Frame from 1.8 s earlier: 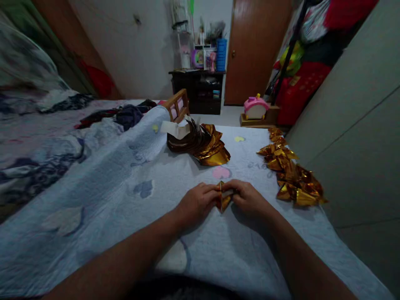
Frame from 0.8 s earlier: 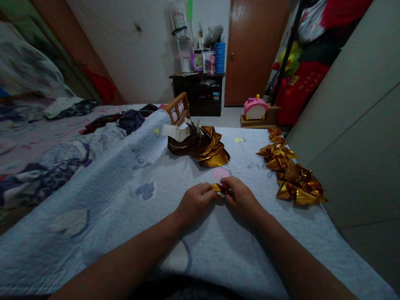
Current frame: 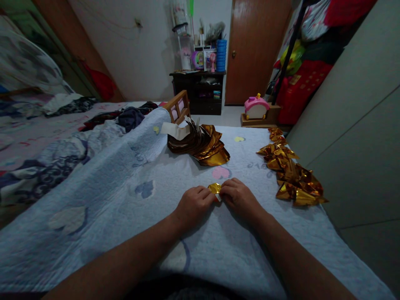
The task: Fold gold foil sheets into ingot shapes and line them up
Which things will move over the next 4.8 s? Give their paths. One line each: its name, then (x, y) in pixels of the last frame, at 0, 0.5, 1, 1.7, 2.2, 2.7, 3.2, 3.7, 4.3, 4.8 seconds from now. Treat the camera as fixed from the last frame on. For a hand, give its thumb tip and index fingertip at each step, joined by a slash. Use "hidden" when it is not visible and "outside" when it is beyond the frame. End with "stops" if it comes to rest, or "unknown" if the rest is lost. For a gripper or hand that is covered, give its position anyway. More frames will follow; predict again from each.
left hand: (213, 198)/(213, 201) (210, 197)/(211, 199) (209, 192)/(206, 197) (211, 193)/(208, 192) (213, 192)/(213, 192) (215, 189)/(216, 193) (211, 186)/(212, 194) (211, 185)/(212, 195) (213, 186)/(213, 195) (217, 191)/(213, 201)
right hand: (223, 194)/(219, 198) (222, 194)/(219, 198) (224, 190)/(224, 193) (222, 189)/(225, 192) (221, 188)/(220, 191) (221, 191)/(224, 181) (224, 187)/(226, 187) (224, 187)/(229, 187) (223, 187)/(227, 196) (219, 194)/(222, 196)

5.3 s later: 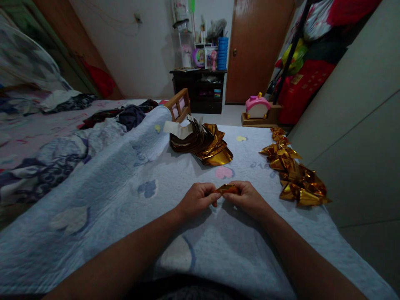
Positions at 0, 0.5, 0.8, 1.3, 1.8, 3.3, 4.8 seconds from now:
folded gold foil ingot: (227, 189) (227, 189) (227, 188) (226, 190) (227, 191) (230, 200) (226, 192)
right hand: (223, 195)/(222, 195) (222, 193)/(220, 195) (221, 194)/(223, 197) (222, 195)/(224, 198) (224, 198)/(226, 201) (224, 199)/(226, 210) (219, 197)/(222, 202)

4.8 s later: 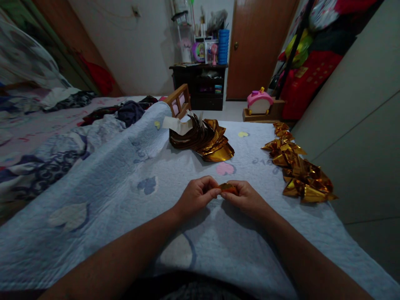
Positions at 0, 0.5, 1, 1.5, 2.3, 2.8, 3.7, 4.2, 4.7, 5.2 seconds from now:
folded gold foil ingot: (227, 188) (225, 185) (222, 181) (222, 181) (220, 181) (221, 184) (220, 187) (223, 198) (223, 185) (224, 185)
left hand: (221, 190)/(218, 194) (220, 188)/(217, 197) (216, 183)/(213, 190) (217, 181)/(217, 177) (216, 186)/(219, 178) (218, 190)/(220, 182) (213, 190)/(222, 180) (217, 199)/(219, 192) (211, 185)/(215, 180) (213, 188)/(213, 184)
right hand: (220, 194)/(224, 198) (225, 192)/(230, 196) (230, 188)/(232, 194) (227, 195)/(227, 180) (227, 190)/(227, 187) (228, 188)/(228, 189) (227, 193)/(228, 195) (226, 189)/(227, 199) (232, 190)/(227, 183) (233, 188)/(229, 184)

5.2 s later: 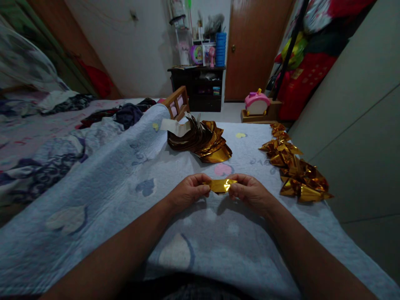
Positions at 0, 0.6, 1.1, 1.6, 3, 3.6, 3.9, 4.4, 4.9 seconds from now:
left hand: (211, 189)/(211, 185) (211, 186)/(210, 184) (211, 189)/(209, 185) (209, 187)/(211, 181) (211, 185)/(210, 185) (209, 184)/(209, 183) (208, 183)/(207, 178) (209, 189)/(209, 187) (210, 189)/(209, 188)

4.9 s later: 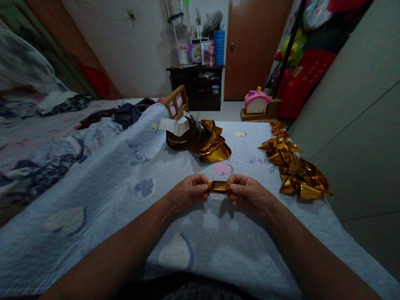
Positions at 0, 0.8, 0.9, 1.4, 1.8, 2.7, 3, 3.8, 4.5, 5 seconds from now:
folded gold foil ingot: (219, 187) (218, 186) (219, 186) (219, 190) (220, 191) (222, 196) (222, 198) (225, 200) (219, 186) (219, 184)
left hand: (209, 188)/(208, 187) (207, 187)/(207, 185) (207, 186)/(207, 186) (208, 190)/(207, 187) (207, 191)/(208, 190) (213, 194)/(212, 193) (215, 195)/(214, 194) (217, 199)/(215, 198) (209, 184)/(208, 185) (209, 181)/(207, 183)
right hand: (230, 188)/(231, 186) (229, 188)/(230, 186) (229, 189)/(230, 187) (229, 190)/(229, 188) (230, 190)/(230, 189) (225, 191)/(224, 193) (223, 194)/(222, 196) (221, 188)/(222, 197) (230, 187)/(229, 187) (230, 183)/(230, 185)

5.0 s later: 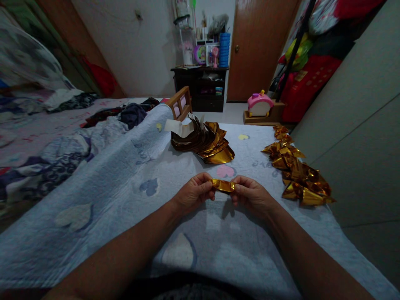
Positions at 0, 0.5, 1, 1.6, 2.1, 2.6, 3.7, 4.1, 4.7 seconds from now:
folded gold foil ingot: (223, 187) (222, 184) (225, 186) (225, 185) (222, 183) (245, 170) (310, 180) (342, 185) (342, 185)
left hand: (214, 184)/(211, 185) (214, 182)/(211, 183) (216, 191)/(216, 192) (217, 192)/(219, 191) (216, 188)/(215, 182) (214, 187)/(216, 178) (213, 190)/(217, 184) (212, 188)/(215, 186) (212, 189)/(214, 187)
right hand: (234, 186)/(234, 188) (233, 186)/(233, 187) (235, 180)/(232, 179) (231, 183)/(234, 184) (232, 182)/(235, 184) (252, 172)/(252, 171) (292, 161)/(289, 161) (247, 177)/(243, 179) (241, 182)/(238, 185)

